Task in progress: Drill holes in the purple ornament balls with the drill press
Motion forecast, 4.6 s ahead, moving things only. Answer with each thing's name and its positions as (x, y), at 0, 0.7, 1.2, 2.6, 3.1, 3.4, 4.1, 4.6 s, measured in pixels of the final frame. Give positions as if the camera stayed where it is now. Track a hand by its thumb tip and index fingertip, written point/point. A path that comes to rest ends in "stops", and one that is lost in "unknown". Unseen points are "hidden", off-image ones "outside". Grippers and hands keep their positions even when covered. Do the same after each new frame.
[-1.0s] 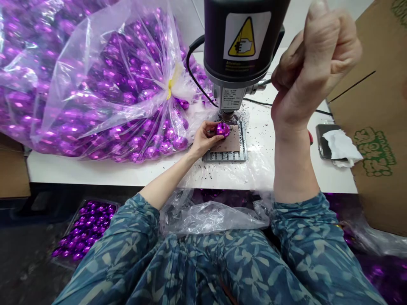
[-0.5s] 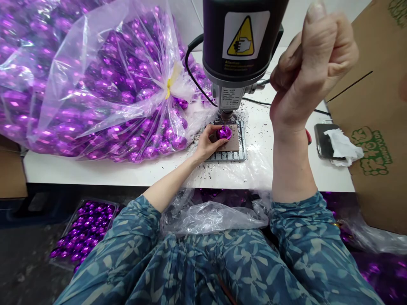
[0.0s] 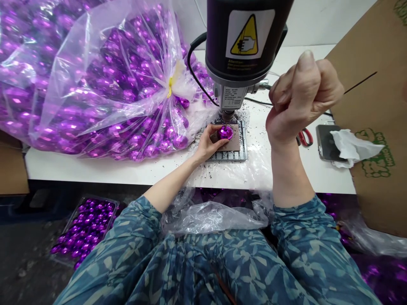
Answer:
drill press feed lever: (267, 87) (266, 91) (267, 88) (272, 75) (269, 79) (270, 79) stops
purple ornament ball: (184, 103) (184, 103) (184, 103) (190, 99) (207, 124) (207, 126) (214, 133) (225, 133)
left hand: (230, 140)/(222, 129) (229, 140)/(222, 129) (230, 139)/(221, 129) (194, 107)/(194, 97) (205, 119)/(206, 120) (203, 117)/(206, 119) (215, 128)/(211, 126) (227, 138)/(221, 127)
right hand: (319, 53)/(289, 100) (289, 90)/(277, 120) (301, 67)/(284, 110) outside/(307, 48) outside/(305, 45) outside/(307, 49) outside/(308, 47) outside/(310, 51)

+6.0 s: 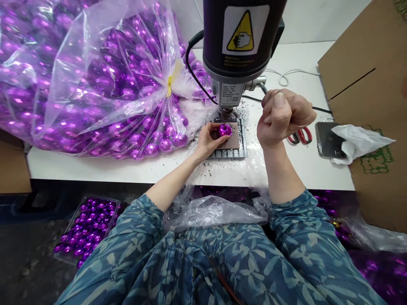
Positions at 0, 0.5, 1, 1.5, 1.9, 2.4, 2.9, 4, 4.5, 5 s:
drill press feed lever: (265, 89) (268, 80) (264, 78) (264, 78) (266, 78) (267, 80) (268, 81) (266, 84) (265, 88) (268, 76)
purple ornament ball: hidden hidden hidden hidden (192, 102) (208, 126) (213, 130) (225, 131) stops
left hand: (230, 136)/(221, 127) (230, 139)/(220, 131) (201, 129)/(207, 127) (182, 120)/(186, 117) (192, 102)/(192, 95) (204, 120)/(213, 120) (215, 128)/(215, 124) (228, 140)/(222, 125) stops
right hand: (280, 95)/(275, 120) (319, 21)/(291, 77) outside/(299, 55) outside/(299, 59) outside/(297, 64) (331, 11)/(293, 65) (339, 15)/(295, 68) (328, 40)/(288, 90) (288, 87)/(275, 116) outside/(304, 58)

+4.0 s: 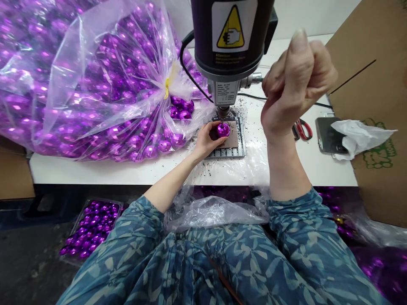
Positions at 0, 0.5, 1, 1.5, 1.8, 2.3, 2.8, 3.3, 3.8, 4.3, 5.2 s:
drill press feed lever: (259, 80) (260, 84) (262, 72) (261, 71) (258, 69) (259, 69) (261, 71) (261, 72) (261, 74) (259, 82) (260, 76)
purple ornament ball: (223, 130) (223, 130) (223, 130) (221, 154) (218, 191) hidden hidden hidden hidden hidden hidden
purple ornament ball: hidden hidden hidden hidden hidden (183, 104) (210, 124) (221, 127) (223, 129) stops
left hand: (226, 138)/(221, 124) (226, 138)/(221, 124) (227, 138)/(220, 125) (221, 167)/(225, 160) (210, 176)/(219, 177) (188, 103)/(189, 99) (207, 120)/(208, 122) (223, 135)/(216, 122) (227, 139)/(220, 124) stops
right hand: (319, 29)/(283, 85) (282, 82)/(272, 113) outside/(298, 51) outside/(301, 22) outside/(299, 21) outside/(299, 25) outside/(299, 28) outside/(295, 32) outside/(291, 55) (291, 67)/(280, 105) (315, 28)/(289, 81)

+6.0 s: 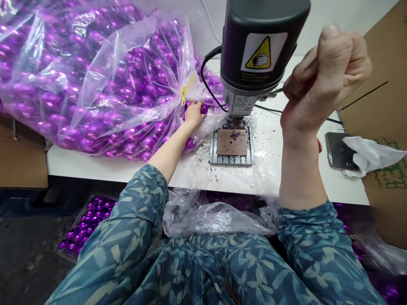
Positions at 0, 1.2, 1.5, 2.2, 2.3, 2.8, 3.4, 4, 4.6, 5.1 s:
drill press feed lever: (279, 91) (279, 93) (279, 93) (280, 94) (279, 95) (278, 98) (275, 100) (279, 90) (280, 86) (280, 87)
purple ornament ball: (202, 109) (215, 136) (220, 135) (234, 137) (236, 140) (235, 139) (235, 138) (233, 140) hidden hidden
purple ornament ball: hidden (191, 119) (191, 119) (191, 119) (191, 119) (191, 119) (191, 119) (191, 119) (193, 112) (193, 108)
left hand: (202, 117)/(203, 107) (210, 124)/(221, 131) (223, 136)/(216, 130) (233, 144)/(228, 132) (235, 146)/(231, 133) (237, 146)/(231, 133) (237, 146)/(230, 134) (235, 146)/(228, 132) (201, 124)/(204, 123) (200, 112)/(196, 103)
right hand: (356, 25)/(311, 76) (353, 36)/(311, 79) (354, 38)/(309, 81) (334, 39)/(303, 82) (339, 40)/(304, 82) (341, 72)/(299, 109) (297, 102)/(293, 127) (321, 19)/(317, 66) (329, 1)/(325, 55) outside/(320, 57)

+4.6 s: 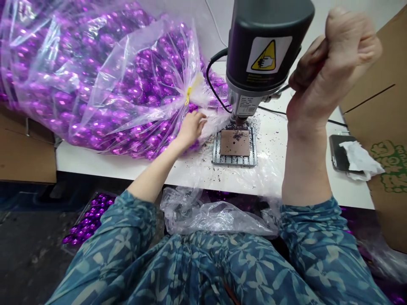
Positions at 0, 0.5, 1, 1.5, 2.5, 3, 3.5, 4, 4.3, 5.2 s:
drill press feed lever: (284, 88) (285, 89) (285, 90) (286, 92) (281, 100) (280, 102) (284, 95) stops
purple ornament ball: (198, 113) (198, 109) (220, 132) (230, 136) (237, 139) (237, 139) (232, 141) (210, 199) hidden hidden
purple ornament ball: hidden hidden (197, 110) (197, 110) (197, 110) (197, 110) (197, 110) (197, 110) (199, 105) (207, 108)
left hand: (205, 124)/(208, 124) (205, 113)/(201, 104) (218, 126)/(221, 127) (232, 141)/(229, 130) (238, 148)/(234, 133) (238, 148)/(234, 133) (236, 150)/(231, 135) (214, 140)/(216, 142) (202, 110)/(203, 105) (210, 110)/(205, 103)
right hand: (333, 9)/(329, 59) outside/(325, 61) outside/(324, 60) (359, 9)/(322, 65) (319, 88)/(302, 118) (296, 110)/(290, 131) (359, 38)/(318, 75) (349, 27)/(319, 76) (338, 20)/(318, 80) (359, 33)/(318, 81)

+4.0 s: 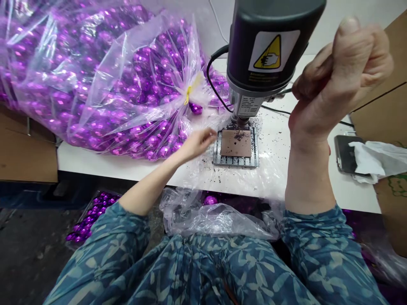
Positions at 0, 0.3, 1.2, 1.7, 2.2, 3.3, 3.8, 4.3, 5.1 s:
drill press feed lever: (287, 91) (286, 91) (289, 92) (288, 93) (289, 94) (286, 100) (284, 102) (284, 104) (288, 92)
purple ornament ball: (196, 108) (199, 104) (208, 107) (221, 136) (231, 136) (238, 140) (238, 140) (238, 140) (230, 194)
left hand: (215, 140)/(217, 142) (203, 109)/(203, 104) (211, 109)/(206, 102) (221, 131)/(221, 129) (232, 141)/(228, 130) (239, 148)/(235, 134) (238, 148)/(235, 135) (237, 148)/(234, 135) (226, 205)/(236, 199)
right hand: (367, 17)/(328, 74) (353, 11)/(327, 79) (380, 24)/(326, 79) (376, 28)/(325, 79) (366, 35)/(322, 78) (353, 70)/(312, 109) (308, 107)/(296, 130) (310, 108)/(293, 134) (347, 19)/(326, 76)

